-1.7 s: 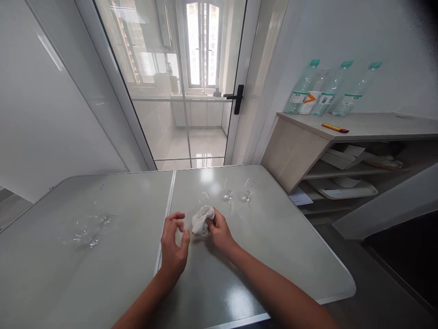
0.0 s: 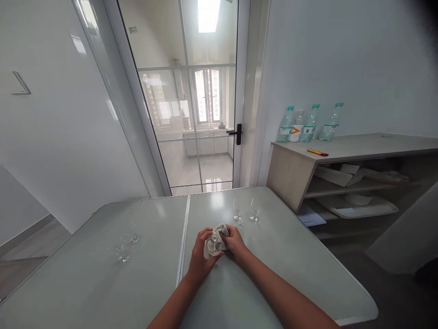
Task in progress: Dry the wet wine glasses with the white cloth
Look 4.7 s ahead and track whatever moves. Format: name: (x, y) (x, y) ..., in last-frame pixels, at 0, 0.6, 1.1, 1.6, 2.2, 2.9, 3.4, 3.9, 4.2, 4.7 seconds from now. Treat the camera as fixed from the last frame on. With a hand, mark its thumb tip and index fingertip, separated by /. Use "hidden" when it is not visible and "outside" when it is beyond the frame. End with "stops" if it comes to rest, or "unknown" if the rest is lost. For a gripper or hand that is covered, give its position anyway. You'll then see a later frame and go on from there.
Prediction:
white cloth: (218, 239) (215, 251) (213, 249) (217, 240) (228, 234) hidden hidden hidden hidden (238, 251)
clear wine glass: (212, 246) (207, 237) (201, 232) (209, 240) (208, 234) (210, 233) (218, 217) (217, 217) (213, 220) (213, 220)
left hand: (219, 252)/(213, 235) (205, 240)/(206, 227) (194, 236)/(202, 225) (211, 245)/(206, 229) (209, 241)/(202, 227) (215, 237)/(207, 222) (205, 232)/(199, 226) (206, 234)/(205, 232) (197, 251)/(195, 249) (133, 257)/(109, 260)
right hand: (216, 235)/(218, 237) (209, 244)/(213, 249) (213, 235)/(212, 243) (219, 228)/(216, 234) (228, 238)/(223, 235) (225, 260)/(210, 252) (230, 247)/(218, 228) (229, 240)/(219, 221) (236, 246)/(225, 230) (240, 245)/(239, 242)

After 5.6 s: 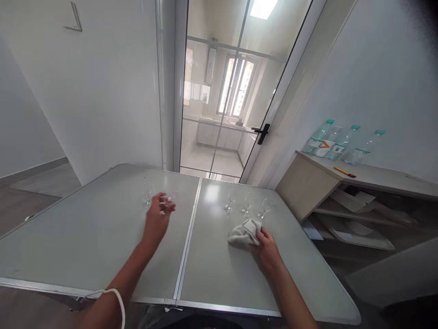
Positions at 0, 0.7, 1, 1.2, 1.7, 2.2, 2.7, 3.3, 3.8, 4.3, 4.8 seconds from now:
white cloth: hidden (254, 230) (261, 233) (246, 228) (247, 232) (268, 242) (256, 232) (239, 246) (241, 269) (240, 273) (242, 267)
clear wine glass: (166, 204) (230, 224) (234, 228) (235, 229) (236, 234) (240, 238) (239, 238) (235, 247) (236, 252) stops
left hand: (174, 203)/(168, 195) (228, 232)/(227, 218) (230, 236)/(230, 221) (231, 237)/(231, 221) (230, 240)/(233, 227) (233, 243)/(235, 229) (232, 245)/(235, 230) (232, 258)/(236, 244) (229, 256)/(235, 244) (231, 262)/(235, 247) (233, 261)/(236, 252)

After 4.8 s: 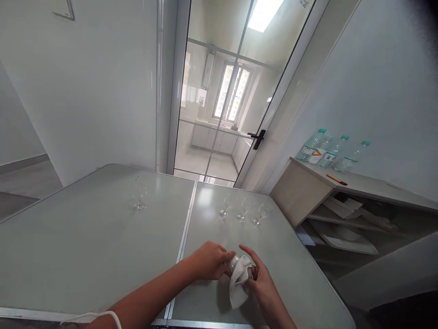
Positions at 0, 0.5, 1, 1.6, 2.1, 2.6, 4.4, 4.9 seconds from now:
white cloth: (240, 280) (244, 296) (246, 272) (260, 287) (247, 265) (272, 250) (249, 257) (245, 262)
clear wine glass: (234, 266) (236, 273) (241, 265) (243, 269) (237, 275) (232, 244) (236, 243) (234, 239)
left hand: (230, 273)/(233, 263) (233, 277)/(232, 277) (235, 266)/(243, 255) (232, 266)/(235, 267) (230, 280)/(232, 276) (229, 254)/(231, 240) (234, 252)/(233, 239) (232, 247)/(230, 236)
right hand: (238, 274)/(240, 248) (248, 292)/(242, 268) (247, 264)/(252, 239) (265, 282)/(263, 270) (243, 272)/(246, 267) (259, 253)/(259, 247) (249, 255)/(253, 261) (251, 263)/(242, 246)

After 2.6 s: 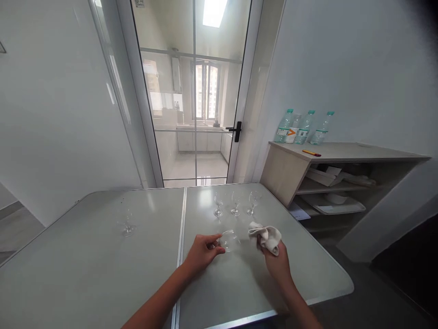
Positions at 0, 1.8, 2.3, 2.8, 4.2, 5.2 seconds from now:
white cloth: (265, 237) (246, 250) (244, 255) hidden (241, 239) (236, 240)
clear wine glass: (228, 241) (231, 239) (228, 236) (227, 236) (230, 236) (240, 243)
left hand: (226, 252)/(227, 238) (230, 248)/(228, 236) (227, 245)/(225, 234) (226, 242)/(223, 232) (228, 246)/(230, 227) (236, 256)/(232, 270)
right hand: (254, 242)/(254, 237) (246, 247)/(250, 252) (249, 255)/(238, 240) unknown

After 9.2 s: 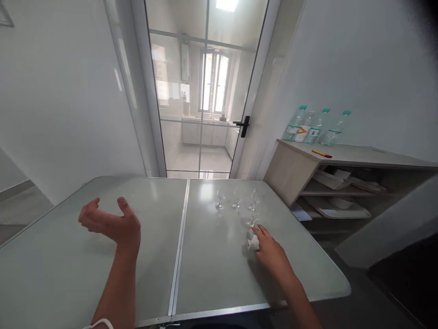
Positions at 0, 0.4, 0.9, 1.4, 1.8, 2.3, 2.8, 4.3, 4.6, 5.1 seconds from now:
white cloth: (253, 243) (264, 252) (237, 262) (225, 263) (230, 212) (219, 228) (219, 234) (217, 235) (221, 228) (219, 234)
clear wine glass: hidden hidden (131, 205) (175, 207) (210, 221) (213, 230) (215, 226) (214, 229) (216, 225) (216, 230)
left hand: (125, 200)/(102, 198) (141, 203)/(107, 204) (139, 204)/(120, 202) (183, 207)/(177, 195) (211, 229)/(209, 211) (213, 238)/(216, 220) (208, 232)/(212, 216) (215, 234)/(216, 229) (215, 233)/(215, 221) (207, 238)/(215, 221)
right hand: (262, 251)/(251, 229) (271, 242)/(261, 239) (256, 248)/(245, 257) (233, 253)/(230, 237) (231, 227)/(229, 218) (217, 236)/(214, 208) (227, 232)/(221, 208) (219, 238)/(214, 223) (224, 226)/(222, 216) (217, 239)/(217, 209)

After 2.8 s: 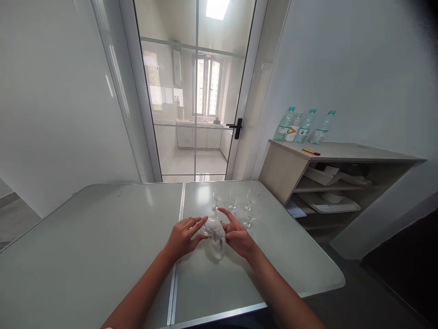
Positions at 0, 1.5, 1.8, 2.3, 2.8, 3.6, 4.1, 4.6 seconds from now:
clear wine glass: (212, 229) (211, 233) (213, 228) (213, 234) (208, 241) (217, 247) (213, 240) (210, 233)
left hand: (205, 236)/(208, 220) (212, 238)/(213, 232) (213, 237)/(212, 224) (205, 242)/(212, 224) (210, 231)/(205, 248) (212, 254)/(207, 238) (212, 247)/(204, 236) (207, 239)/(200, 237)
right hand: (224, 234)/(218, 211) (217, 241)/(211, 226) (221, 229)/(219, 218) (215, 242)/(214, 212) (219, 237)/(215, 219) (214, 244)/(212, 236) (214, 233)/(220, 236) (217, 233)/(215, 223)

